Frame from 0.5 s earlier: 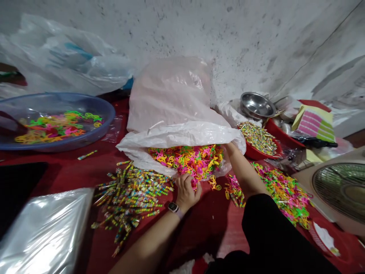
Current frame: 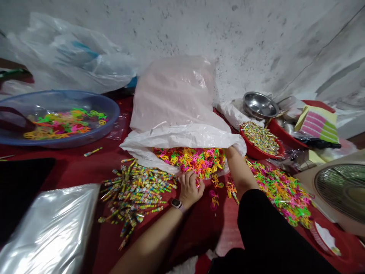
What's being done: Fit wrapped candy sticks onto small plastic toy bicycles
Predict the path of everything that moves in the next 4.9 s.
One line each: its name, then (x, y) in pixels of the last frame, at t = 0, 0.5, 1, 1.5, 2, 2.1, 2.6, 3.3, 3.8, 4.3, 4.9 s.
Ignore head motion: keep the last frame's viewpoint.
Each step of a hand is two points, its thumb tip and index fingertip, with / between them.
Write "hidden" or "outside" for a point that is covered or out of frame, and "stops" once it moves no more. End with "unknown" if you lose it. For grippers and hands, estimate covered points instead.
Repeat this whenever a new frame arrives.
heap of colorful toy bicycles: (193, 161) (198, 171) (198, 177) (200, 182) stops
pile of toy bicycles with candy sticks: (278, 191) (278, 191) (278, 191) (280, 198) (283, 196) stops
pink and yellow toy bicycle: hidden hidden hidden hidden hidden hidden hidden hidden (220, 225) (222, 237) (220, 251)
left hand: (198, 179)/(197, 174) (202, 186)/(202, 181) (202, 207)/(203, 202) (178, 239)/(177, 234) (177, 236)/(174, 230) (178, 237)/(175, 231) (170, 233)/(168, 229) (164, 222)/(159, 220) (205, 253)/(207, 236) (210, 252)/(209, 245) (211, 256)/(211, 245)

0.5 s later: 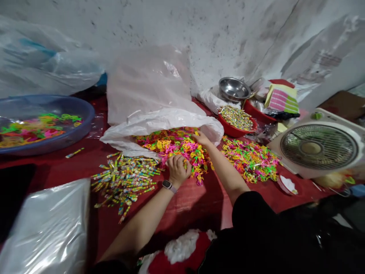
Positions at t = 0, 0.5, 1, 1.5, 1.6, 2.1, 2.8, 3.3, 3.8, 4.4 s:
heap of colorful toy bicycles: (182, 152) (183, 156) (185, 160) stops
pile of toy bicycles with candy sticks: (250, 160) (250, 160) (254, 161) (257, 161) stops
pink and yellow toy bicycle: hidden hidden hidden hidden hidden hidden hidden (204, 188) (205, 194) (205, 204)
left hand: (186, 162)/(185, 158) (187, 176)/(186, 172) (171, 204)/(169, 201) (170, 203)/(167, 200) (171, 203)/(168, 200) (163, 201)/(162, 199) (157, 196)/(154, 196) (194, 209)/(195, 198) (197, 207)/(198, 204) (198, 209)/(199, 204)

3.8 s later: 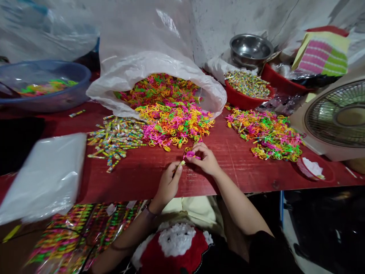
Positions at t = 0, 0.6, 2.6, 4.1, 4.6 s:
pink and yellow toy bicycle: (190, 154) (188, 163) hidden hidden hidden
wrapped candy stick: hidden hidden (112, 166) (174, 180) (192, 167)
toy bicycle with yellow wheels: hidden hidden hidden (177, 177) (195, 163)
left hand: (181, 166)/(184, 166) (181, 168)/(186, 165) (119, 164)/(110, 165) (175, 180)/(181, 175) (166, 174)/(170, 175)
right hand: (188, 157)/(194, 155) (185, 162)/(189, 164) unknown

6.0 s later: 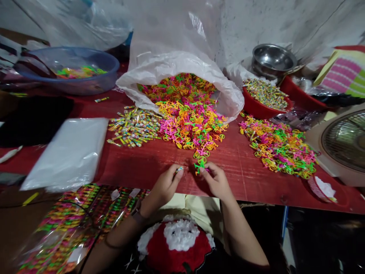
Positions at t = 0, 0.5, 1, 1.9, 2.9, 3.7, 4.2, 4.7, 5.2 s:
wrapped candy stick: (180, 169) (186, 174) (186, 175) (192, 170) hidden hidden hidden hidden hidden
green and pink toy bicycle: (200, 166) (205, 172) (192, 171) (199, 164) hidden hidden hidden hidden hidden
bunch of wrapped candy sticks: hidden hidden hidden hidden hidden hidden (130, 140) (137, 143) (140, 144)
left hand: (181, 171)/(182, 173) (188, 175)/(190, 176) (189, 177)/(193, 177) (182, 174)/(185, 169) (123, 138)/(117, 139) (125, 145)/(123, 150) (133, 143)/(123, 147) (136, 148)/(142, 137) (138, 148)/(144, 139)
right hand: (201, 168)/(201, 172) (198, 171)/(203, 173) (193, 169)/(191, 165) (207, 161)/(213, 159) (205, 160)/(205, 152) stops

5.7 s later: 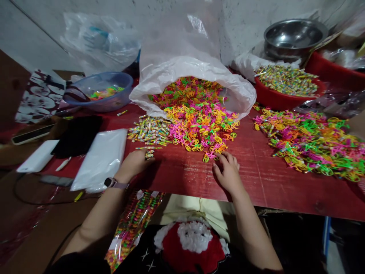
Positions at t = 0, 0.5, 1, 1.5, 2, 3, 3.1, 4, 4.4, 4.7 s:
bunch of wrapped candy sticks: (149, 154) (155, 144) (163, 154) (175, 169) (183, 176) (182, 180) (181, 181) (183, 183) (184, 177) (186, 177)
pink toy bicycle with lime wheels: (210, 157) (210, 157) (208, 158) (205, 164) (198, 170) (195, 173) (195, 175) (238, 157) hidden hidden
wrapped candy stick: hidden hidden hidden hidden hidden (193, 175) (192, 175) (229, 157) hidden hidden
orange and pink toy bicycle: hidden hidden hidden hidden hidden hidden hidden hidden (228, 148) (238, 152)
left hand: (153, 158)/(149, 154) (162, 141)/(154, 147) (168, 156)/(162, 147) (183, 171)/(177, 167) (192, 179)/(188, 176) (190, 178)/(188, 176) (190, 179)/(188, 177) (192, 184)/(188, 181) (192, 178)/(188, 176) (194, 181)/(190, 178)
right hand: (216, 164)/(215, 154) (216, 164)/(215, 155) (216, 165)/(217, 162) (207, 166)/(206, 165) (198, 172)/(200, 168) (196, 169)/(197, 167) (196, 169)/(197, 169) (247, 153)/(245, 152) (230, 157)/(226, 148) (236, 154)/(239, 149)

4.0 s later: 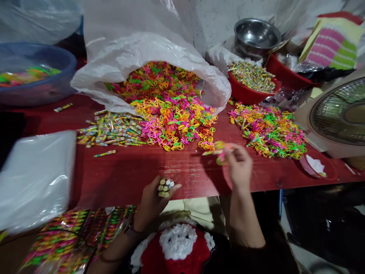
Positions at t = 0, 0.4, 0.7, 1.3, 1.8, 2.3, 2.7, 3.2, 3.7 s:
orange and pink toy bicycle: hidden (209, 143) (219, 147) (182, 180) (178, 177) (180, 182) (180, 180) (208, 155) hidden
wrapped candy stick: hidden hidden hidden (178, 184) (178, 182) (179, 185) (178, 184) (201, 160) hidden
left hand: (175, 186)/(170, 184) (175, 181)/(170, 179) (176, 183)/(172, 180) (177, 189)/(175, 190) (177, 187)/(174, 191) (177, 188)/(175, 193) (178, 188)/(175, 191) (177, 183)/(174, 183) (173, 180)/(170, 182)
right hand: (228, 148)/(226, 146) (211, 152)/(207, 144) (218, 149)/(220, 143) (184, 173)/(178, 169) (183, 176)/(175, 169) (183, 176)/(178, 171) (181, 174)/(176, 170) (217, 152)/(213, 145) (204, 159)/(196, 152)

